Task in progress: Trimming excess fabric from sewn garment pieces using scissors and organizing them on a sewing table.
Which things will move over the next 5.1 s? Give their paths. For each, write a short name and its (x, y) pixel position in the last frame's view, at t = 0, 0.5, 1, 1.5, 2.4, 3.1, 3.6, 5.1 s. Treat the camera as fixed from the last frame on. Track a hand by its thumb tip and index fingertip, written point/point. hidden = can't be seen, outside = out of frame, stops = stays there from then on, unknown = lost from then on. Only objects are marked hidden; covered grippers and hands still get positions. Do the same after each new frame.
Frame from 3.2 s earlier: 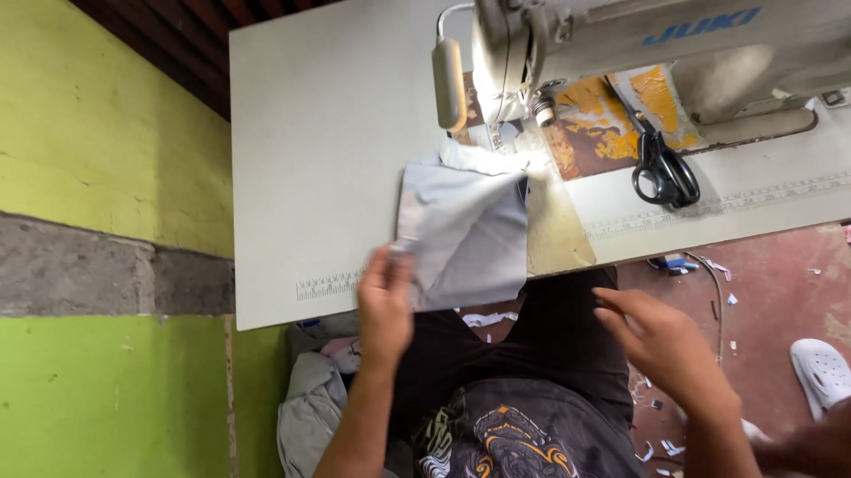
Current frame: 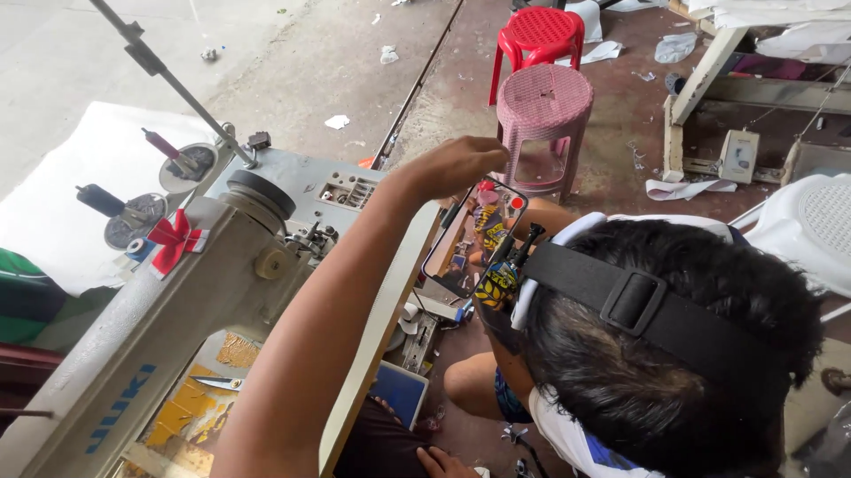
left hand: (505, 154)/(518, 165) (514, 207)/(503, 204) (524, 193)/(508, 207) (520, 161)/(525, 160) (304, 350)/(356, 258) outside outside outside
right hand: outside/(416, 448) outside/(418, 446) outside/(418, 445) outside/(418, 445) outside/(421, 442) outside outside outside

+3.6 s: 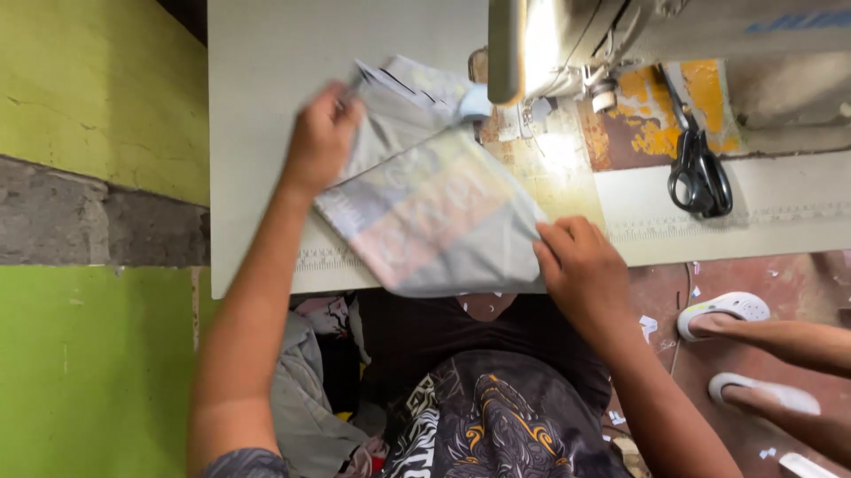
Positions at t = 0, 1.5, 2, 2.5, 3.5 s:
printed jersey with pale gray inside: (439, 219) (399, 167) (406, 164) (382, 162) (346, 187)
left hand: (355, 103)/(353, 115) (266, 216)/(248, 186) (346, 109)/(347, 73) (446, 299)/(427, 267) (2, 319)/outside
right hand: (539, 245)/(540, 232) (481, 248)/(481, 212) (487, 247)/(485, 215) (629, 174)/(646, 135) (321, 256)/(316, 250)

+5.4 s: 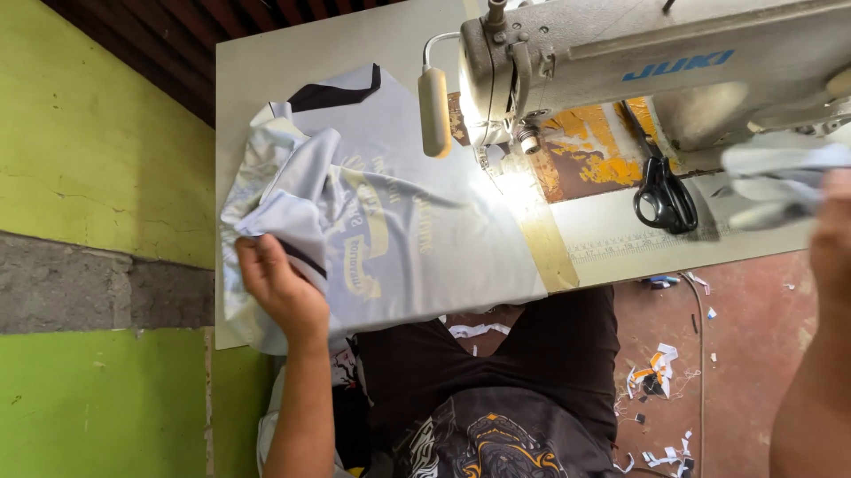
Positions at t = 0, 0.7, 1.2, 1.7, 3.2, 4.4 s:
printed jersey with pale gray inside: (372, 219) (345, 218) (336, 239) (333, 238) (400, 292) (444, 265)
bundle of pale gray fabric pieces: (778, 179) (744, 165) stops
left hand: (265, 238)/(275, 230) (283, 263)/(292, 253) (272, 235)/(264, 203) (311, 337)/(321, 340) outside (402, 221)/(387, 189)
right hand: (845, 201)/(836, 174) (385, 319)/(375, 303) (341, 312)/(356, 316) (328, 298)/(351, 305) (809, 276)/(761, 244) (580, 201)/(566, 158)

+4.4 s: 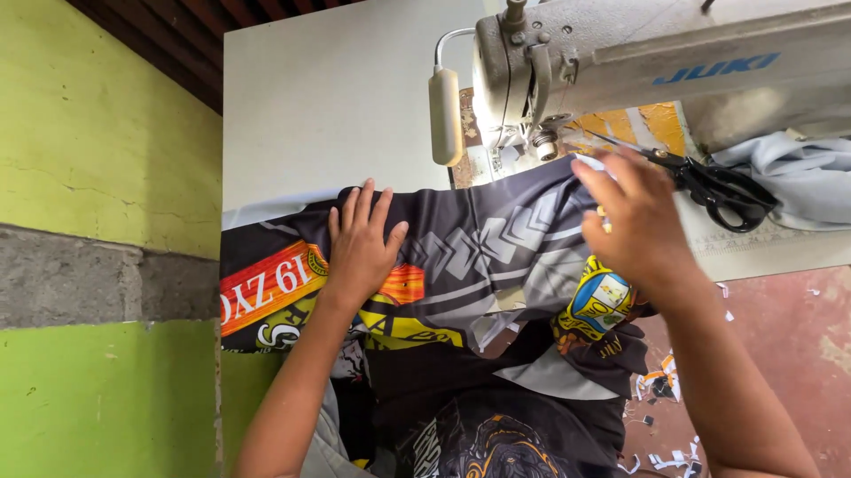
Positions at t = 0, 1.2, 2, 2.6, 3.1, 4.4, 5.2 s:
printed jersey with pale gray inside: (445, 272) (468, 270) (472, 261) (470, 258) (468, 256) (470, 261) (465, 251)
left hand: (404, 225)/(389, 191) (501, 220)/(522, 192) (494, 214)/(502, 188) (491, 209)/(501, 178) (490, 209)/(502, 173) (483, 230)/(505, 198) (471, 208)/(496, 192)
right hand: (589, 210)/(575, 165) (516, 254)/(513, 216) (508, 230)/(513, 187) (508, 219)/(511, 175) (508, 217)/(511, 172) (526, 237)/(511, 213) (530, 230)/(510, 211)

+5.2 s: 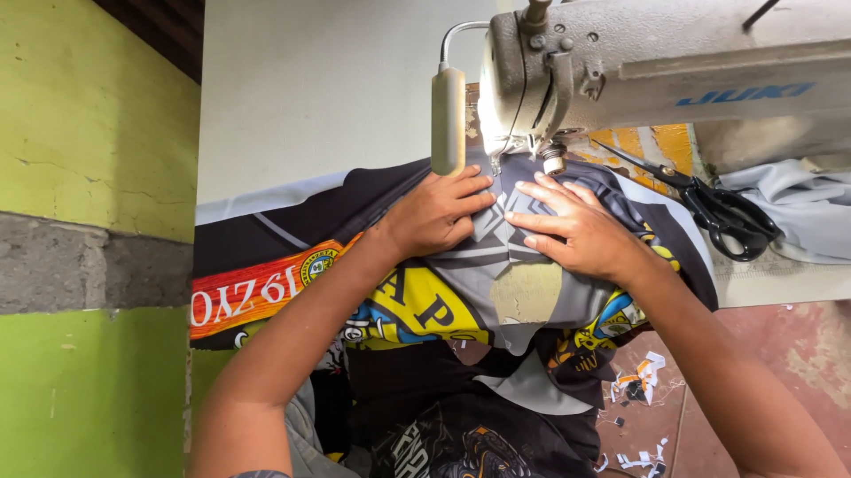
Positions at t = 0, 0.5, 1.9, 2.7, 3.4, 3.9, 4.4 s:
printed jersey with pale gray inside: (459, 259) (448, 252) (402, 257) (414, 270) (418, 264) (422, 269) (452, 271)
black-handled scissors: (705, 202) (705, 202) (709, 205) (527, 262) (640, 312) (715, 207) (715, 207)
left hand: (469, 213)/(497, 199) (464, 193)/(491, 176) (482, 136)/(454, 125) (459, 145)/(464, 157) (341, 178)/(349, 163) (483, 221)/(493, 211) (486, 251)/(485, 232)
right hand: (529, 242)/(510, 220) (530, 219)/(510, 201) (739, 235)/(744, 207) (578, 277)/(527, 306) (662, 357)/(653, 334) (618, 250)/(617, 217) (559, 235)/(541, 209)

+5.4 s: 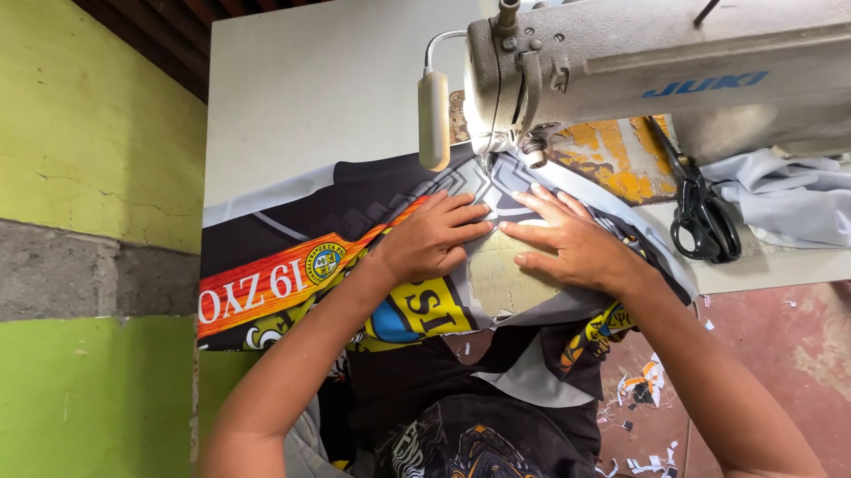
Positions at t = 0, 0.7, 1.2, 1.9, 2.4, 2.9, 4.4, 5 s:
printed jersey with pale gray inside: (445, 252) (432, 252) (422, 247) (440, 258) (450, 260) (450, 255) (441, 238) (441, 235)
left hand: (462, 245)/(493, 227) (453, 207)/(484, 193) (453, 181)/(464, 174) (450, 228)/(456, 220) (486, 236)/(483, 228) (477, 233)/(490, 220) (484, 206)/(486, 181) (478, 184)/(485, 163)
right hand: (518, 259)/(503, 230) (514, 220)/(497, 193) (509, 181)/(489, 163) (528, 264)/(513, 248) (512, 251)/(506, 223) (498, 264)/(490, 228) (502, 237)/(498, 195) (514, 219)/(505, 203)

